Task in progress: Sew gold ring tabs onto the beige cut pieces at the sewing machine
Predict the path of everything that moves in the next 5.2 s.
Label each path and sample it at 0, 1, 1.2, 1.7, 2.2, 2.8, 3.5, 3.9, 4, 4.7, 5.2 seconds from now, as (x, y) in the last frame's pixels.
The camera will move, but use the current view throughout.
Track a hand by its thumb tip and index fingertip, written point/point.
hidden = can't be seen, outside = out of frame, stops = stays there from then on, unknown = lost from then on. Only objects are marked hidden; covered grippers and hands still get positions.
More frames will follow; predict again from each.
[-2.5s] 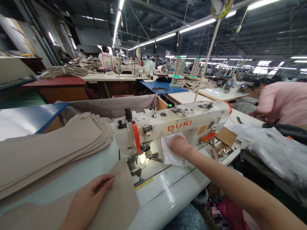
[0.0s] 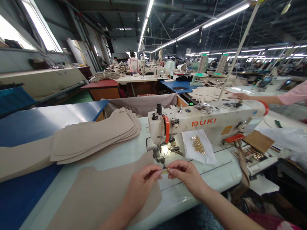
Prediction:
beige cut piece: (108, 197) (108, 197) (108, 197) (108, 197) (108, 197) (108, 197) (108, 202) (109, 205) (110, 205) (112, 201) (113, 200)
small beige fabric tab: (162, 170) (156, 185) (157, 188) (158, 189) (159, 184) (159, 186) (160, 170) (153, 163) (153, 163) hidden hidden
small gold ring: (166, 169) (160, 182) (159, 184) (159, 187) (161, 182) (161, 185) hidden hidden hidden hidden hidden
left hand: (160, 172)/(163, 173) (162, 184)/(160, 186) (162, 186)/(159, 189) (159, 190)/(155, 193) (161, 187)/(154, 186) (159, 189)/(158, 190) (151, 172)/(152, 160) (151, 167)/(153, 168) (152, 166)/(155, 169) stops
right hand: (168, 171)/(167, 170) (159, 183)/(161, 182) (158, 188)/(159, 185) (162, 189)/(162, 192) (163, 185)/(164, 190) (161, 186)/(160, 190) (160, 170)/(161, 172) (155, 167)/(155, 170) (155, 167)/(156, 170) (165, 186)/(163, 185) (168, 194)/(167, 193)

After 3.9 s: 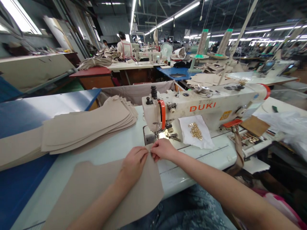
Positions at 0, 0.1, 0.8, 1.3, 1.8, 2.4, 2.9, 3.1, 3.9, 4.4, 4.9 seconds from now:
beige cut piece: (106, 190) (106, 190) (108, 186) (109, 186) (109, 185) (111, 183) (110, 183) (110, 183) (118, 168) (123, 160) (125, 160)
left hand: (147, 154)/(150, 154) (149, 153)/(151, 155) (148, 152)/(152, 154) (149, 151)/(152, 154) (150, 151)/(152, 154) (152, 152)/(153, 154) (153, 152)/(154, 154) (152, 152)/(154, 154) (156, 144)/(159, 143) (157, 140)/(160, 140) (157, 139)/(159, 139)
right hand: (152, 154)/(152, 156) (152, 153)/(153, 156) (162, 170)/(160, 169) (165, 178)/(164, 177) (154, 170)/(156, 169) (155, 170)/(155, 171) (154, 166)/(154, 165) (154, 161)/(153, 160) (159, 152)/(160, 152) (160, 146)/(160, 147) (160, 145)/(161, 147)

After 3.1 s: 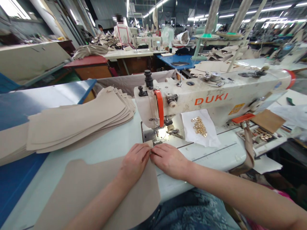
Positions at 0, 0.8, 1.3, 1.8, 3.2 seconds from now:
beige cut piece: (98, 190) (109, 173) (114, 165) stops
left hand: (150, 151)/(152, 152) (154, 141)/(158, 140) (156, 136)/(159, 136) (156, 136)/(158, 135) (154, 139)/(157, 135)
right hand: (152, 160)/(152, 159) (158, 149)/(159, 149) (159, 143)/(160, 144) stops

